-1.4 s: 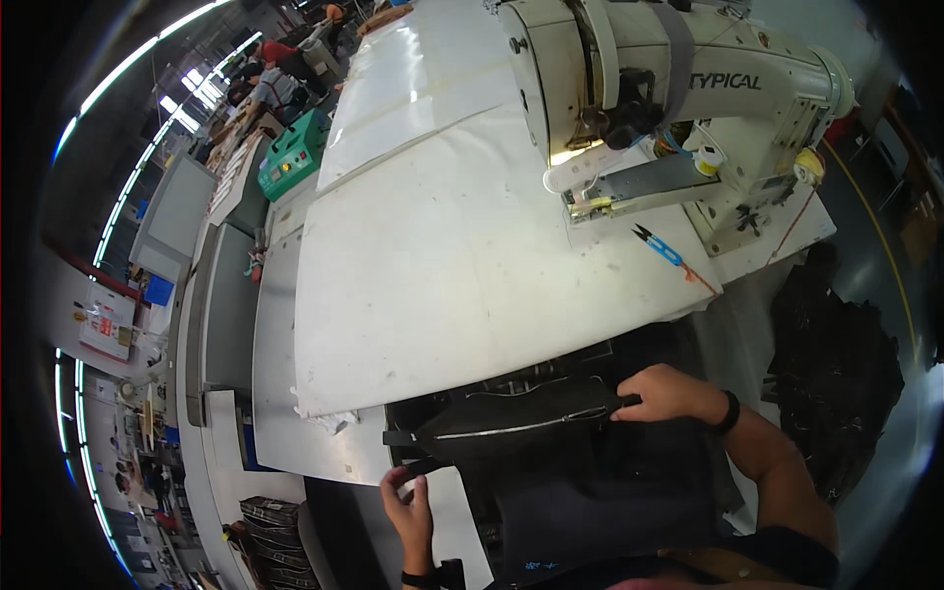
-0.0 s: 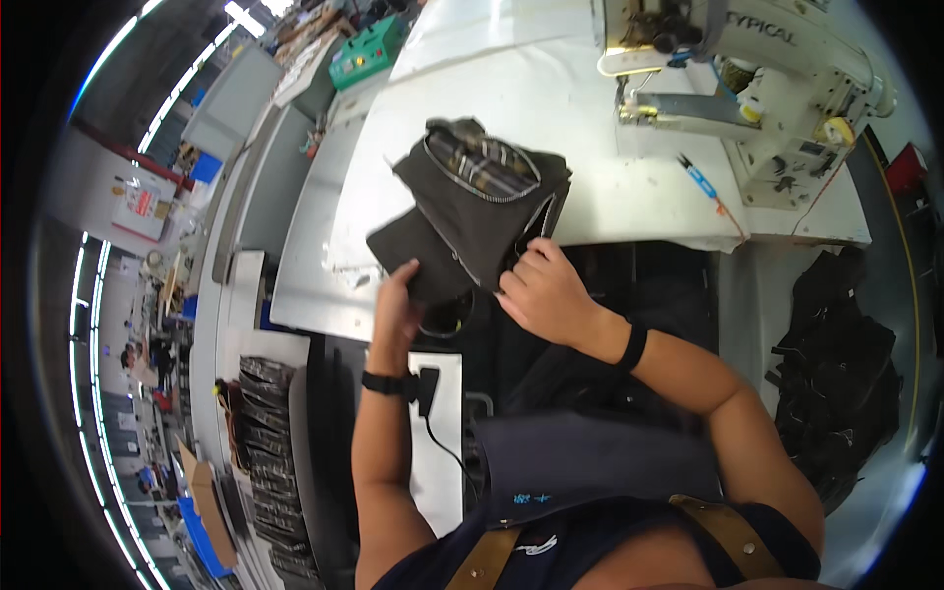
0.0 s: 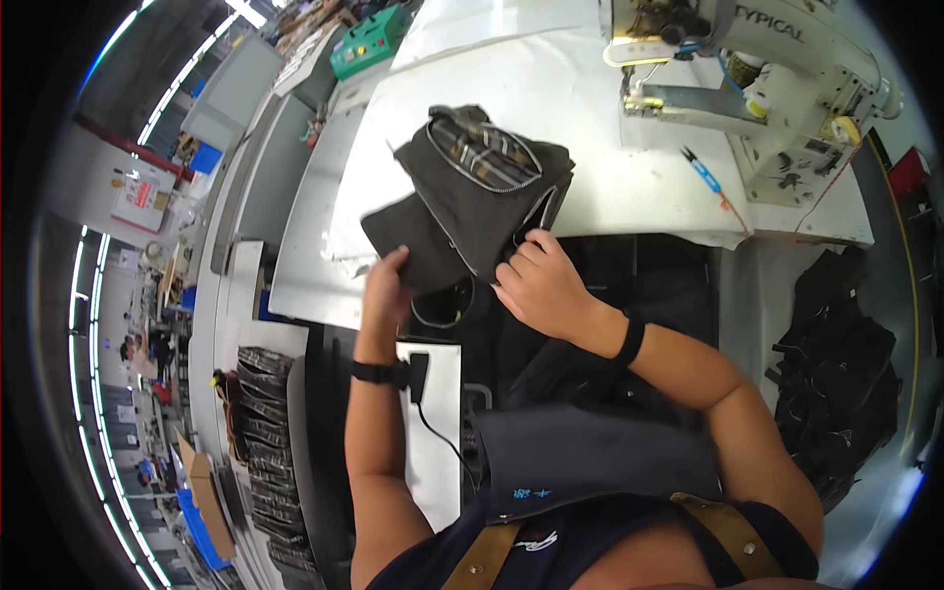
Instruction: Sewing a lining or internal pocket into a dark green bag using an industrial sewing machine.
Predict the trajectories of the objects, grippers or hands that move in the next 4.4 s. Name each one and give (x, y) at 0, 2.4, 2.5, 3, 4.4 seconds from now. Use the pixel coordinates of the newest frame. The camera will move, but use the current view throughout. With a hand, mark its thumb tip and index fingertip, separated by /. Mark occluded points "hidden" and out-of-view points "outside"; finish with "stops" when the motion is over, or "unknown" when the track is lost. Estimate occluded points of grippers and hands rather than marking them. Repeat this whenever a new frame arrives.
dark green zippered bag with plaid lining: hidden (857, 372) (857, 372) (850, 371) (480, 194)
left hand: (401, 245)/(412, 239) (506, 136)/(493, 102) (506, 147)/(492, 112) (503, 160)/(489, 125) (456, 197)/(441, 169)
right hand: (498, 291)/(510, 282) (596, 201)/(601, 186) (660, 241)/(670, 218) (888, 358)/(874, 379) (552, 160)/(544, 155)

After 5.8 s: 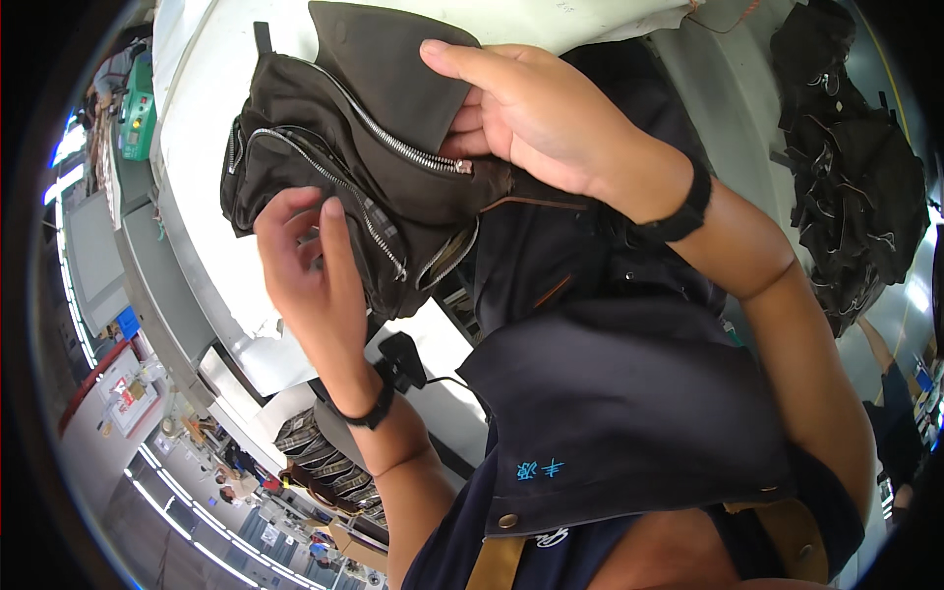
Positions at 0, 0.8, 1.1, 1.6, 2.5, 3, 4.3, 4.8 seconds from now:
dark green zippered bag with plaid lining: (361, 162) (299, 317) (414, 320) (489, 207) (487, 228) (491, 200) (489, 242) (491, 242)
left hand: (345, 207)/(321, 194) (202, 465)/(177, 446) (265, 315)/(245, 276) (363, 234)/(355, 202) (404, 247)/(368, 206) (380, 227)/(386, 220) (356, 229)/(389, 199) (366, 229)/(397, 197)
right hand: (428, 53)/(398, 90) (484, 525)/(498, 439) (534, 373)/(486, 313) (556, 431)/(546, 423) (527, 218)/(531, 205) (476, 255)/(469, 236) (425, 213)/(428, 237) (428, 222)/(430, 231)

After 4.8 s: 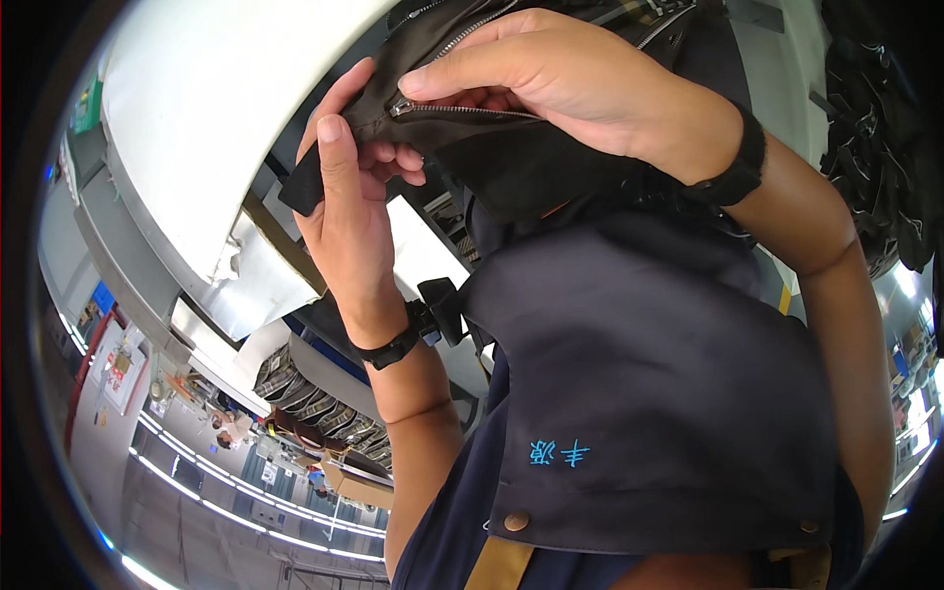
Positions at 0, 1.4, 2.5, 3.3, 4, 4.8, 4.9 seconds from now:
dark green zippered bag with plaid lining: (509, 125) (555, 61) (268, 89) hidden hidden hidden hidden
left hand: (320, 114)/(369, 71) (356, 159)/(344, 117) (81, 398)/(67, 265) unknown
right hand: (415, 95)/(417, 111) (380, 148)/(392, 174) (100, 287)/(141, 285) unknown

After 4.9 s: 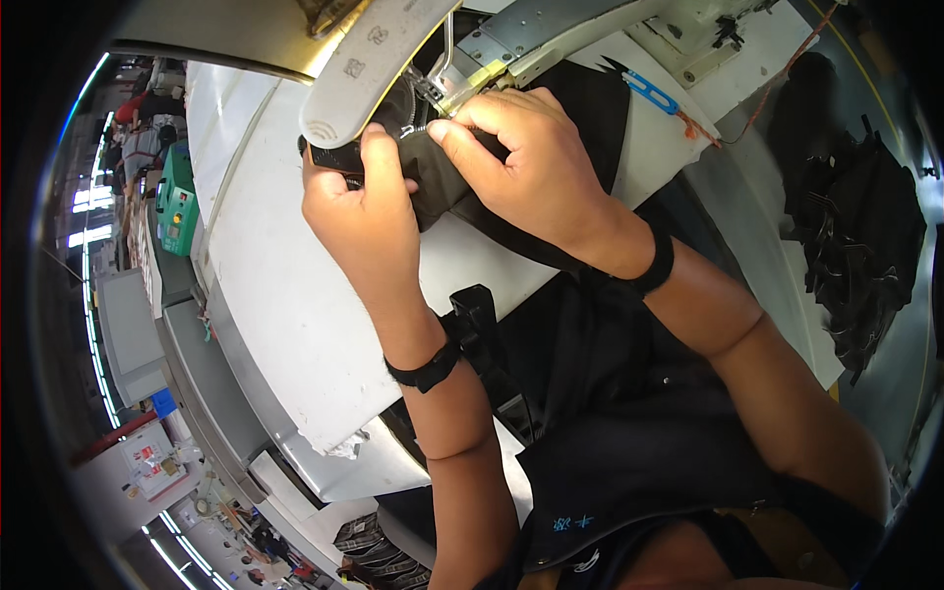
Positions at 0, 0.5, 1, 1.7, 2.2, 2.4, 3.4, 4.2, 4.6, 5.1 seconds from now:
dark green zippered bag with plaid lining: (487, 177) (483, 188) (472, 183) (479, 162) (508, 157) (511, 156) (508, 152) (524, 156) (551, 145) (543, 153)
left hand: (370, 128)/(371, 107) (409, 105)/(403, 102) (294, 154)/(296, 153) (358, 158)/(366, 135) (388, 112)/(381, 89) (396, 114)/(391, 91) (381, 102)/(403, 121) (407, 117)/(397, 105) (415, 114)/(393, 105) (417, 124)/(389, 119)
right hand: (444, 137)/(458, 137) (453, 139)/(473, 147) (439, 146)/(464, 152) (445, 120)/(468, 128) (468, 101)/(477, 102) (477, 98)/(486, 106) (476, 91)/(496, 106) (504, 102)/(509, 81) (477, 85)/(464, 71) (459, 85)/(456, 77)

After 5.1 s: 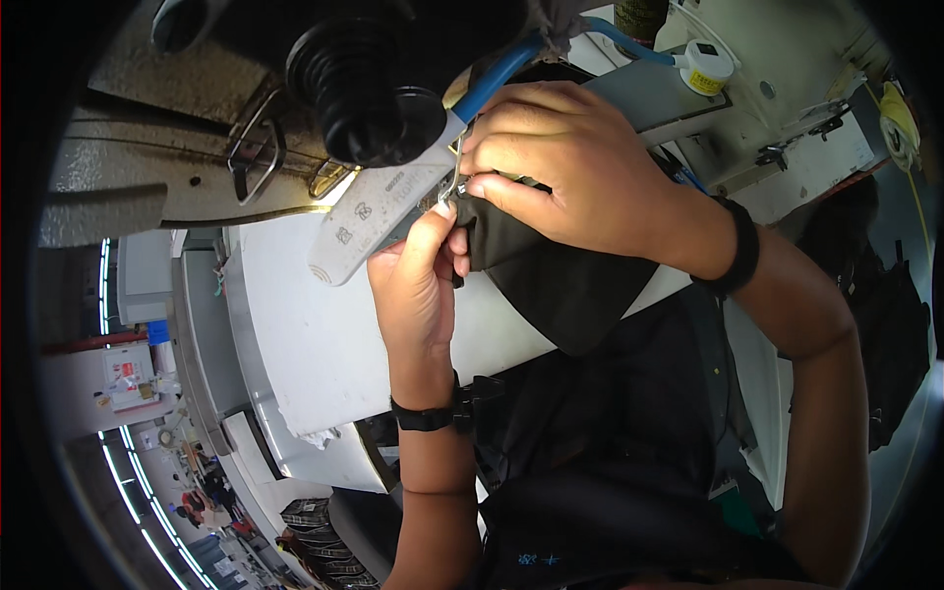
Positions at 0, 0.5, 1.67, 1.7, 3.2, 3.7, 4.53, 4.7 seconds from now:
left hand: (443, 202)/(422, 183) (446, 196)/(433, 174) (442, 196)/(440, 176) (442, 196)/(441, 175) (470, 198)/(457, 185) (468, 198)/(453, 180) (471, 193)/(451, 169) (470, 195)/(442, 168)
right hand: (486, 180)/(485, 170) (489, 176)/(492, 169) (488, 178)/(483, 163) (488, 177)/(484, 162) (493, 169)/(489, 161) (487, 173)/(489, 161) (489, 167)/(480, 158) (496, 163)/(487, 154)

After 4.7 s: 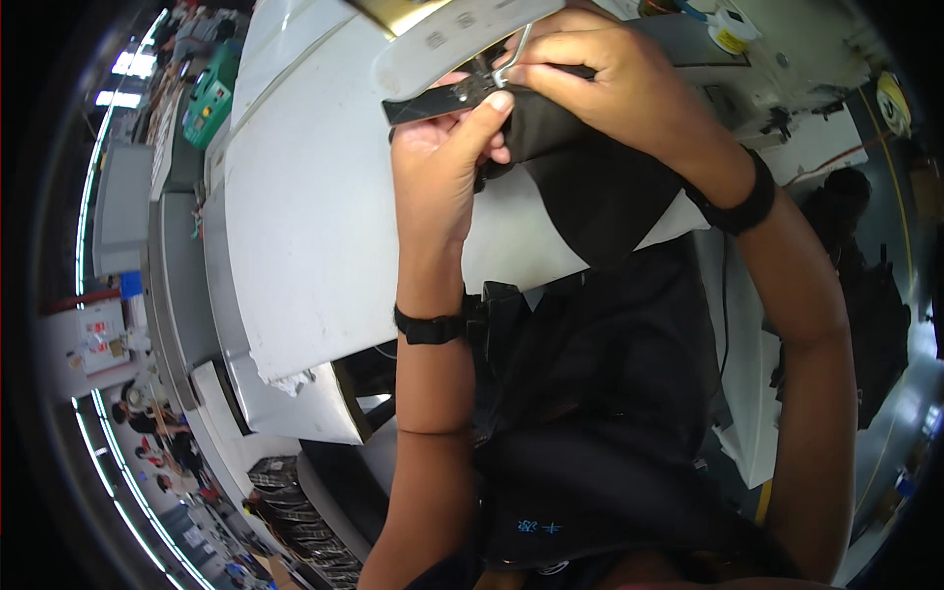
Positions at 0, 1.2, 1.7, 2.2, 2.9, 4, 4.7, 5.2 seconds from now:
left hand: (504, 99)/(474, 77) (490, 98)/(469, 85) (493, 103)/(468, 83) (493, 102)/(469, 87) (498, 104)/(465, 78) (464, 87)/(463, 77) (465, 81)/(472, 77) (493, 113)/(453, 79)

